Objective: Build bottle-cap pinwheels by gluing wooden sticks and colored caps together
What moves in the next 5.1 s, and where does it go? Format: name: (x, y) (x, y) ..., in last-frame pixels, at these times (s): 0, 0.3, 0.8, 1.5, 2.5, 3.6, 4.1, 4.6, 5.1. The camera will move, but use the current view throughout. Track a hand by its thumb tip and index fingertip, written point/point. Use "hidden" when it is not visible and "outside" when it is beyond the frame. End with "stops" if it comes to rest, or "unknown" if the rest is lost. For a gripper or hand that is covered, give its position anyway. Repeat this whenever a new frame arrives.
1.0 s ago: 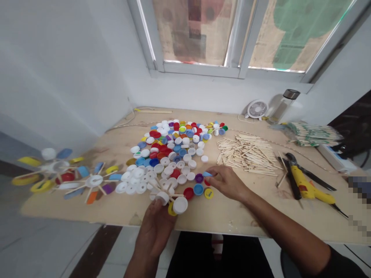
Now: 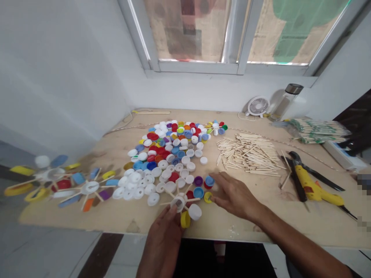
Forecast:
partly built stick pinwheel with white hub: (179, 202) (179, 191) (175, 195) (180, 202) (183, 205) (182, 210) stops
light blue bottle cap: (209, 181) (201, 178) stops
yellow hot glue gun: (309, 185) (309, 185) (309, 185) (307, 185) hidden (225, 233) (224, 229) stops
left hand: (180, 203)/(184, 199) (180, 190)/(184, 186) (176, 195)/(180, 192) (181, 205)/(179, 198) (183, 210)/(176, 203) (183, 214)/(177, 204) stops
right hand: (214, 197)/(208, 178) (207, 199)/(202, 181) (206, 190)/(201, 178) (317, 194)/(309, 183) unknown

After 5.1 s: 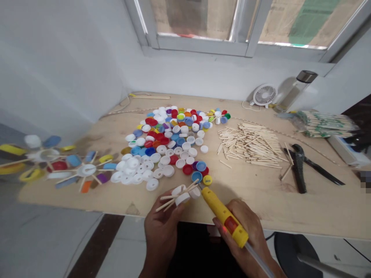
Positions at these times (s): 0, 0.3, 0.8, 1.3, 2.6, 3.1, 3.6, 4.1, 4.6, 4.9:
partly built stick pinwheel with white hub: (181, 196) (180, 196) (176, 194) (177, 194) (172, 193) (171, 193) (173, 193) (176, 193) stops
light blue bottle cap: (201, 166) (201, 166) (201, 166) (201, 166) (201, 166) (201, 172) (202, 180) (195, 186) stops
yellow hot glue gun: (225, 216) (225, 217) (272, 204) (313, 178) (308, 180) stops
left hand: (183, 202)/(176, 190) (181, 200)/(175, 193) (180, 199)/(172, 195) (185, 197)/(176, 193) (172, 197)/(170, 191) (172, 197)/(169, 190) (173, 197)/(169, 190) (176, 199)/(171, 194) stops
right hand: (219, 218)/(226, 229) (220, 219)/(226, 230) (257, 207)/(260, 210) (316, 186)/(309, 174) (210, 184)/(210, 180) (197, 181)/(193, 173) (200, 188)/(195, 175) (192, 194)/(189, 181) (192, 196)/(189, 183) (192, 197)/(189, 183)

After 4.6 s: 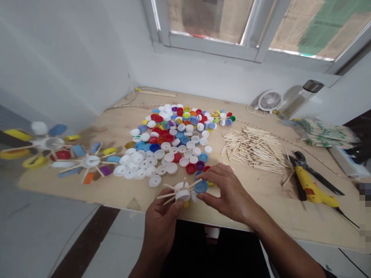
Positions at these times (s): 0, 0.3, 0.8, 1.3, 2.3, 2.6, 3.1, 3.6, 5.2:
partly built stick pinwheel with white hub: (182, 192) (183, 192) (187, 195) (202, 203) (177, 196) (177, 191) (181, 188) (187, 187) (195, 190)
light blue bottle cap: (201, 186) (201, 186) (205, 192) (199, 197) (185, 209) (186, 204) (190, 202) (197, 202) (205, 200)
red bottle cap: (207, 168) (207, 168) (207, 168) (207, 168) (207, 168) (208, 171) (211, 169) (228, 188) (225, 189)
left hand: (183, 198)/(175, 191) (183, 198)/(175, 190) (189, 202)/(184, 190) (198, 214)/(191, 188) (180, 203)/(173, 195) (179, 197)/(172, 189) (182, 194)/(175, 188) (187, 192)/(179, 180) (199, 197)/(190, 187)
right hand: (197, 195)/(194, 182) (197, 196)/(194, 182) (202, 201)/(199, 180) (201, 210)/(202, 195) (214, 181)/(212, 170) (212, 174)/(208, 169) (211, 172)/(212, 169) (229, 192)/(226, 190) unknown

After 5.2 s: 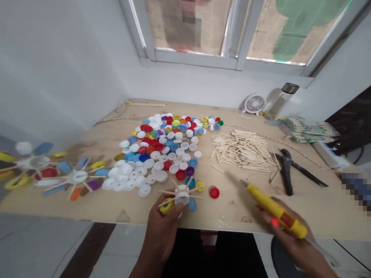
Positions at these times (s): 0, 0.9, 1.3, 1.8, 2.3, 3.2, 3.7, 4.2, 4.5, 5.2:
partly built stick pinwheel with white hub: (182, 195) (184, 201) (184, 200) (182, 200) (177, 199) (174, 197) (176, 197) (176, 198) (179, 199) (180, 200)
yellow hot glue gun: hidden (228, 221) (229, 221) (231, 222) (267, 205) (298, 183) (296, 185) stops
red bottle cap: (214, 192) (214, 192) (214, 192) (214, 192) (214, 192) (214, 192) (214, 192) (216, 192) (206, 196) (199, 197)
left hand: (185, 202)/(178, 193) (188, 207)/(178, 196) (188, 206)/(177, 197) (186, 206)/(175, 198) (180, 205)/(171, 196) (179, 202)/(171, 194) (180, 204)/(172, 195) (179, 204)/(172, 194) (182, 205)/(173, 196) (182, 205)/(174, 197)

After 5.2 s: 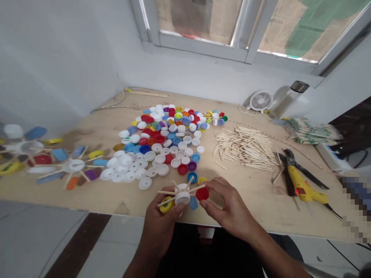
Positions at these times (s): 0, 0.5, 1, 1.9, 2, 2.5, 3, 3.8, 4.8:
partly built stick pinwheel with white hub: (183, 195) (183, 195) (187, 196) (192, 204) (186, 198) (177, 191) (185, 189) (189, 187) (187, 194)
light blue bottle cap: (194, 203) (194, 204) (196, 208) (189, 220) (185, 215) (180, 206) (190, 203) (193, 201) hidden
yellow hot glue gun: (301, 186) (301, 186) (301, 186) (301, 186) (301, 186) (301, 186) (301, 186) (299, 183) (238, 222)
red bottle cap: (202, 194) (202, 195) (206, 200) (202, 217) (197, 208) (192, 200) (201, 196) (205, 196) (198, 194)
yellow bottle cap: (202, 181) (202, 181) (202, 181) (202, 181) (202, 181) (204, 183) (217, 191) (221, 192) (221, 192)
left hand: (185, 201)/(176, 192) (186, 202)/(177, 192) (191, 205)/(184, 193) (193, 210)/(184, 199) (185, 203)/(176, 193) (176, 196)/(168, 184) (187, 193)/(179, 182) (191, 192)/(184, 186) (191, 201)/(180, 192)
right hand: (201, 200)/(198, 193) (201, 201)/(198, 197) (211, 197)/(207, 182) (202, 204)/(200, 183) (209, 191)/(205, 177) (205, 187)/(205, 184) (219, 196)/(215, 189) (309, 198)/(301, 184) (228, 231)/(226, 221)

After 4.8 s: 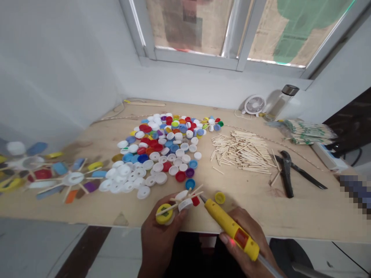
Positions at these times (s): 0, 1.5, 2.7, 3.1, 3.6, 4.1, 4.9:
partly built stick pinwheel with white hub: (184, 201) (184, 203) (170, 200) (159, 197) (157, 199) (152, 200) (172, 202)
light blue bottle cap: hidden hidden (178, 210) (170, 208) (167, 207) (161, 209) (176, 214)
yellow hot glue gun: (232, 227) (230, 222) (299, 189) (299, 190) (296, 192) stops
red bottle cap: (195, 201) (195, 201) (188, 202) (180, 201) (178, 200) (173, 201) (187, 205)
teal blue bottle cap: (190, 185) (190, 185) (190, 185) (190, 185) (190, 185) (190, 184) (195, 194)
left hand: (189, 208)/(177, 200) (184, 209)/(177, 198) (177, 202)/(170, 200) (160, 201)/(158, 194) (157, 201)/(157, 196) (153, 202)/(154, 195) (171, 208)/(162, 198)
right hand: (225, 236)/(223, 227) (222, 228)/(229, 234) (301, 197)/(296, 186) (303, 201)/(297, 185) (230, 191)/(226, 178) (189, 189)/(193, 182) (196, 200)/(189, 189)

